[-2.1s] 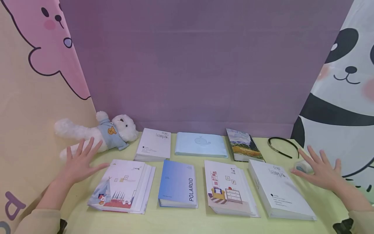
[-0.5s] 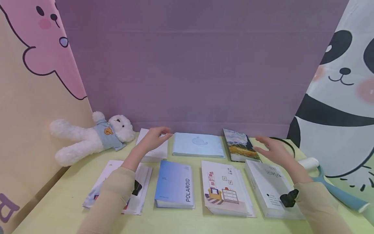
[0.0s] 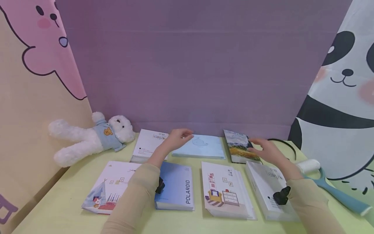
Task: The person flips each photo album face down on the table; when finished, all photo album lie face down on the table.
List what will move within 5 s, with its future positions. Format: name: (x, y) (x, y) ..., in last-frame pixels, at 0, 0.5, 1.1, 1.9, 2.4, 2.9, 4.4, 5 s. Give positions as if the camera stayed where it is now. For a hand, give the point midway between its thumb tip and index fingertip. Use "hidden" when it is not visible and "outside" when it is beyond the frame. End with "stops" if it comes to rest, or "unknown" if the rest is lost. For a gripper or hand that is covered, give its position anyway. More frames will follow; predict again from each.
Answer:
landscape painting photo album: (241, 146) (241, 146) (241, 146) (241, 146) (238, 146) (237, 145) (237, 140) (237, 139)
left hand: (200, 134) (221, 136) (232, 143) (234, 153) (234, 154) (234, 154) (238, 141) (236, 137)
right hand: (252, 143) (249, 147) (248, 151) (245, 153) (245, 154) (245, 155) (244, 145) (248, 135)

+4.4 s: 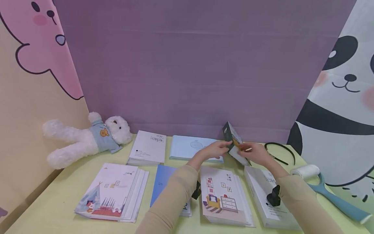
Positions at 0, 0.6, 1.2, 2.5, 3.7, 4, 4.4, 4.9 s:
landscape painting photo album: (236, 144) (236, 142) (239, 143) (245, 146) (245, 150) stops
left hand: (236, 144) (235, 140) (240, 144) (248, 156) (247, 164) stops
right hand: (243, 148) (247, 138) (249, 140) (264, 144) (267, 154) (266, 157) stops

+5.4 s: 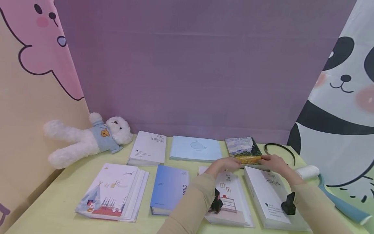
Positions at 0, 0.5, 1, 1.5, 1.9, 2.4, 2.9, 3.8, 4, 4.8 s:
left hand: (248, 163) (242, 154) (225, 142) (205, 136) (189, 134) (177, 141) (178, 149) (180, 152) (180, 152) (181, 150)
right hand: (265, 157) (261, 150) (243, 141) (223, 140) (211, 142) (201, 144) (195, 151) (194, 156) (194, 156) (191, 156)

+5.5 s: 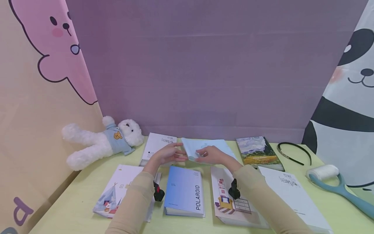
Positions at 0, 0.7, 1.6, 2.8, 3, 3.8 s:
light blue whale photo album: (209, 150) (208, 149) (204, 146) (200, 135) (199, 134) (205, 140)
left hand: (190, 147) (194, 141) (201, 145) (200, 144) (200, 145) (196, 156)
right hand: (202, 155) (202, 153) (203, 136) (212, 122) (216, 121) (228, 128)

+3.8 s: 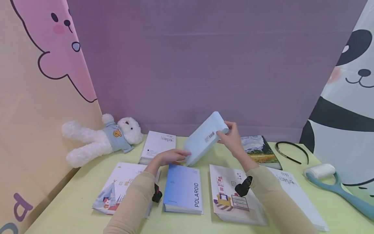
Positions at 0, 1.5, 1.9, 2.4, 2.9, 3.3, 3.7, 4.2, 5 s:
light blue whale photo album: (204, 138) (205, 150) stops
left hand: (195, 155) (193, 154) (194, 154) (195, 153) (194, 152) (195, 152) (194, 151) (185, 143) (158, 136)
right hand: (227, 126) (235, 153) (233, 157) (230, 156) (231, 155) (231, 155) (232, 152) (225, 144) (192, 140)

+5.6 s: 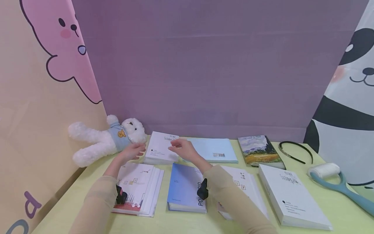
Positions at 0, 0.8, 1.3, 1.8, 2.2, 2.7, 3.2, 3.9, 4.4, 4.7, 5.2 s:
small white photo album with black lettering: (162, 148) (162, 148) (162, 147) (162, 145) (160, 144) (159, 143) (158, 142) (162, 141) (165, 140) (168, 140) (176, 140)
left hand: (154, 145) (155, 152) (156, 153) (155, 147) (153, 142) (155, 142) (155, 138) (161, 135) (166, 137) (169, 138) (176, 148)
right hand: (178, 145) (176, 154) (177, 155) (175, 154) (173, 152) (169, 149) (167, 144) (172, 136) (176, 134) (179, 134) (186, 135)

